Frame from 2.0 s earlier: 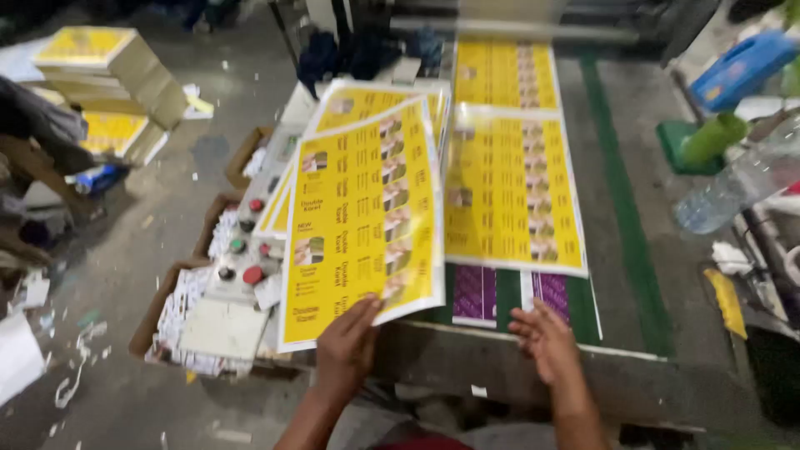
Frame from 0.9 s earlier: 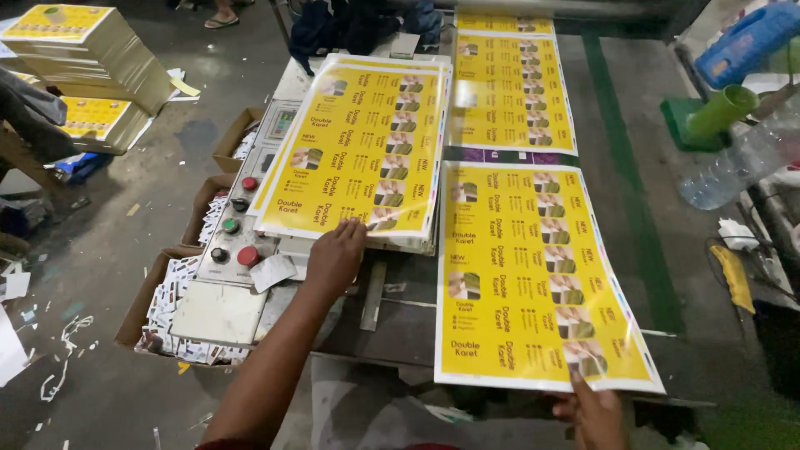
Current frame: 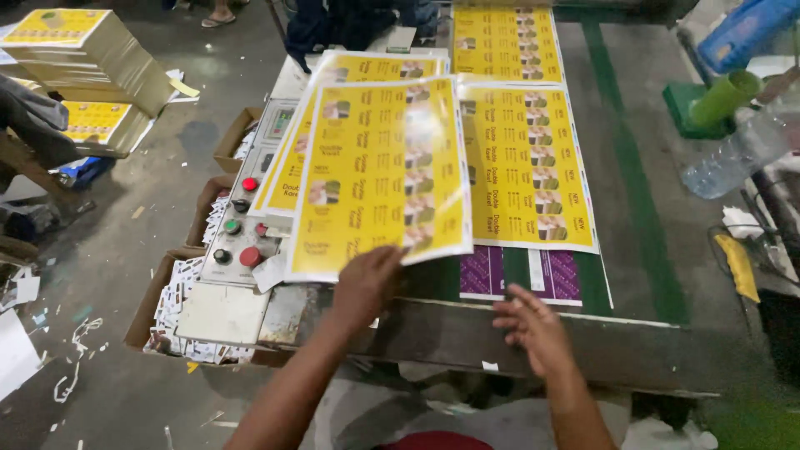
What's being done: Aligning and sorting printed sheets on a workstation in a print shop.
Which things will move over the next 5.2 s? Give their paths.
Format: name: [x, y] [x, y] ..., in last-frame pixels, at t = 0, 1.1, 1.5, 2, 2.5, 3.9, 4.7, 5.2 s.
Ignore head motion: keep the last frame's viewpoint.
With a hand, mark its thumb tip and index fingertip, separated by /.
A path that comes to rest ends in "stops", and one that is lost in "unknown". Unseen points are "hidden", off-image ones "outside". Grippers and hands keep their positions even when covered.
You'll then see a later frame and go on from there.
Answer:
yellow printed sheet: [381, 175] [526, 267] [527, 141] [619, 120] stops
yellow printed sheet: [362, 71] [355, 142] [344, 75] [428, 167] [547, 246] [553, 166] [443, 33] [443, 33]
yellow printed sheet: hidden hidden hidden [390, 56] [390, 56] [381, 128] [376, 149] [478, 218]
left hand: [401, 282]/[404, 247] [357, 239]/[360, 226] [340, 177]/[340, 182] [406, 285]/[416, 252] [435, 298]/[434, 293] [372, 229]/[370, 228] [404, 248]/[410, 236] [425, 241]/[424, 232]
right hand: [516, 303]/[510, 286] [580, 364]/[592, 345] [559, 226]/[564, 218] [520, 322]/[510, 302] [552, 362]/[550, 343] [570, 259]/[569, 253] [513, 267]/[507, 261] unknown

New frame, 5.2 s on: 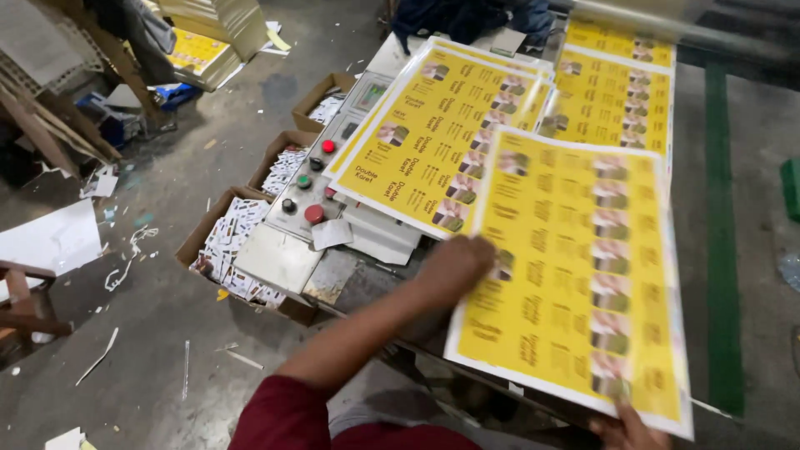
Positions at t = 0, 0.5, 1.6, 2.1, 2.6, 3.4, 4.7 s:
yellow printed sheet: [575, 269] [593, 293] [629, 159] [629, 159] [629, 159] [629, 159] hidden
yellow printed sheet: [438, 138] [458, 165] [519, 242] [561, 264] [596, 283] [612, 197] [612, 197]
yellow printed sheet: hidden hidden [411, 150] [457, 170] [458, 173] [458, 158] [596, 314]
yellow printed sheet: hidden hidden hidden hidden hidden [460, 257] [442, 162]
left hand: [487, 271]/[488, 262] [443, 262]/[447, 232] [521, 375]/[532, 351] [437, 260]/[442, 233] [422, 266]/[425, 253] [418, 234]/[407, 230] [398, 246]/[404, 239]

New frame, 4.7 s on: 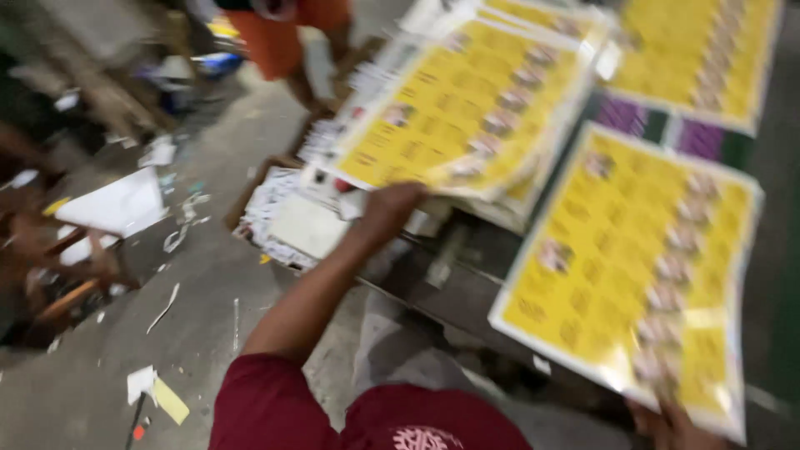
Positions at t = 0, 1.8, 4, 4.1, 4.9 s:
yellow printed sheet: [638, 275] [702, 65] hidden hidden hidden
yellow printed sheet: [469, 106] [647, 291] [723, 49] stops
yellow printed sheet: hidden [483, 101] hidden [641, 246] [675, 138]
yellow printed sheet: hidden hidden [466, 108] [470, 112] [468, 131]
left hand: [421, 201]/[428, 193] [446, 219]/[452, 200] [433, 211]/[436, 205] [439, 204]/[437, 204] [416, 205]/[419, 197]
right hand: [634, 402]/[649, 372] [671, 426]/[685, 407] unknown

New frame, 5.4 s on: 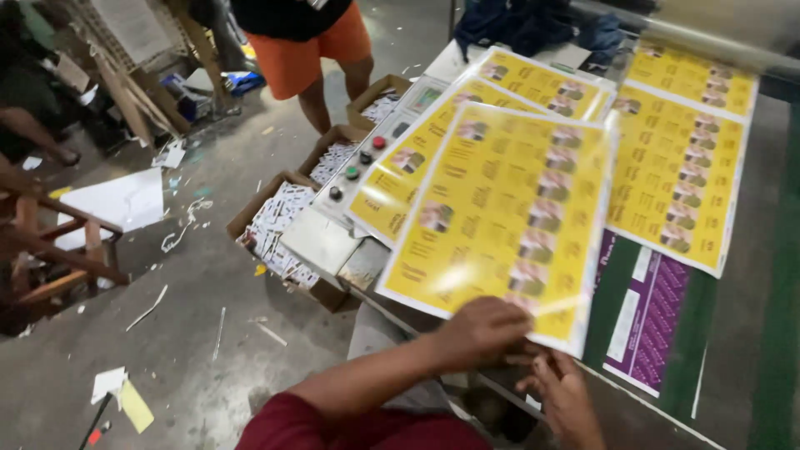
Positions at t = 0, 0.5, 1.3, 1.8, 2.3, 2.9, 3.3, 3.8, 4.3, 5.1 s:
yellow printed sheet: [506, 212] [641, 296] [699, 222] [687, 164] [687, 164] [687, 164] [687, 164] [687, 164] [687, 164] hidden
yellow printed sheet: [412, 162] [483, 176] [483, 177] [497, 160] [529, 233] [664, 305] [694, 259] [663, 192] [713, 143] [713, 143]
yellow printed sheet: hidden hidden hidden hidden [512, 123] [512, 123] [553, 142] [551, 132] [600, 146] [661, 260]
yellow printed sheet: hidden hidden hidden hidden hidden hidden hidden hidden [475, 110] [509, 151]
left hand: [515, 339]/[528, 322] [462, 299]/[463, 285] [436, 284]/[463, 241] [445, 261]/[467, 199] [527, 343]/[526, 327] [478, 246]/[474, 206] [472, 218]/[470, 223] [468, 215]/[463, 222] [516, 253]/[523, 248] [481, 246]/[493, 221]
right hand: [543, 358]/[535, 337] outside [692, 330]/[686, 328] [661, 411]/[656, 386] [550, 350]/[542, 330] [675, 421]/[680, 416] [695, 358]/[699, 355] [665, 267]/[675, 266] [576, 289]/[575, 273] [639, 372]/[642, 364]

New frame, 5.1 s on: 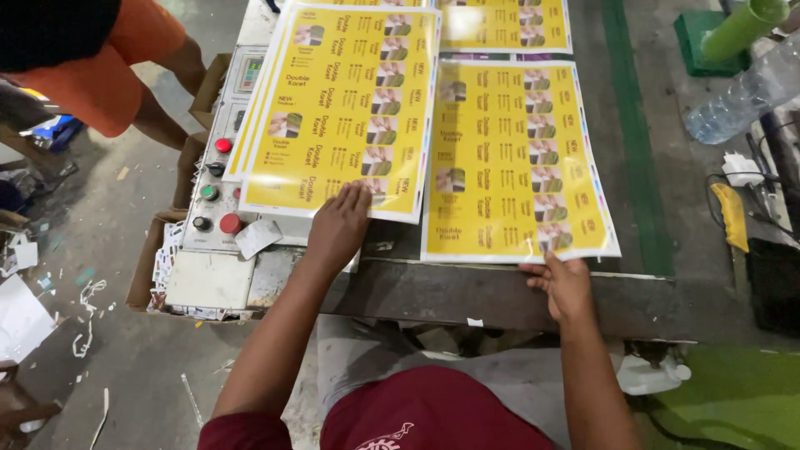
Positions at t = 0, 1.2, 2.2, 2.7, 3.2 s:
yellow printed sheet: [515, 160] [493, 26] stops
yellow printed sheet: [344, 110] [515, 218] [488, 87] stops
yellow printed sheet: hidden [330, 103] [347, 121] [419, 210] hidden
yellow printed sheet: hidden hidden hidden [291, 94] [348, 120]
left hand: [366, 217]/[365, 187] [384, 217]/[356, 174] [367, 228]/[367, 221] [453, 305]/[450, 290] [379, 217]/[369, 191]
right hand: [548, 254]/[549, 245] [598, 336]/[600, 320] [569, 287]/[574, 270] [519, 297]/[522, 274] unknown

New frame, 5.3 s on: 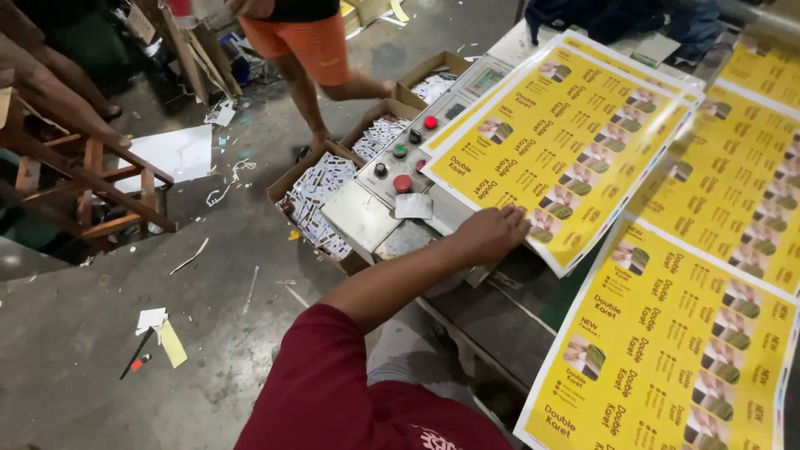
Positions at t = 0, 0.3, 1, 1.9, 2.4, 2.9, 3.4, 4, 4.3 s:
yellow printed sheet: hidden [695, 364] outside outside outside outside outside outside hidden
yellow printed sheet: [562, 150] [578, 149] [596, 162] [799, 348] [713, 408] outside outside stops
yellow printed sheet: hidden hidden hidden [552, 139] [556, 165] [559, 147] [574, 137] [625, 302] [654, 337]
yellow printed sheet: hidden hidden hidden hidden hidden hidden hidden [560, 124] [557, 142]
left hand: [521, 239]/[525, 221] [515, 226]/[517, 223] [512, 231]/[524, 222] [580, 301]/[590, 274] [519, 266]/[525, 234] [517, 223]/[511, 225] [522, 238]/[526, 234] [563, 277]/[563, 279] [533, 249]/[533, 205]

